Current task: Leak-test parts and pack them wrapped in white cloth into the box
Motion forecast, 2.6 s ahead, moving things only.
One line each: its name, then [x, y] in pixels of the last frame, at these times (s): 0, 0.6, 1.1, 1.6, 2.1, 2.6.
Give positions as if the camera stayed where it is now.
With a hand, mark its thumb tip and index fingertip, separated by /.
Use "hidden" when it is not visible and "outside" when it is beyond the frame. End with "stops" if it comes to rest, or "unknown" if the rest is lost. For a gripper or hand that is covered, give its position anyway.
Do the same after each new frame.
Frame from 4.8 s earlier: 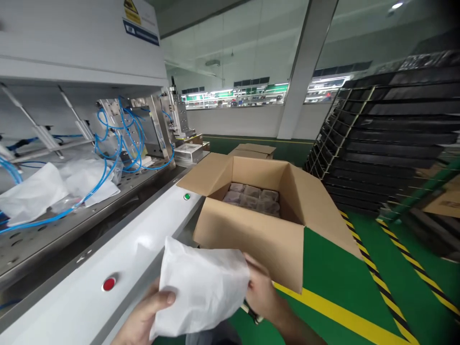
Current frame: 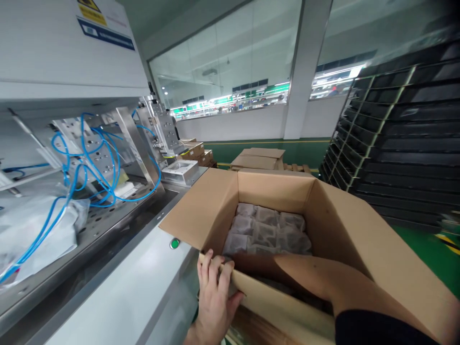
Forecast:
left hand: [234, 288]/[232, 263] [233, 323]/[221, 279] unknown

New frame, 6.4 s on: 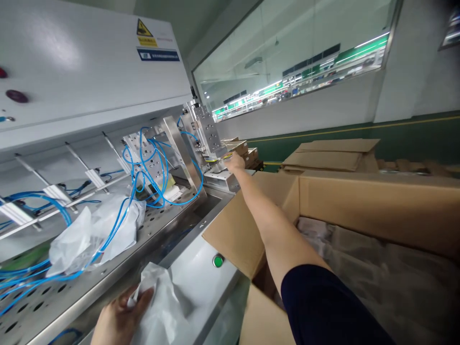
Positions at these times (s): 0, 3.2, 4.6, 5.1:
crumpled white cloth: [161, 307] hidden outside outside

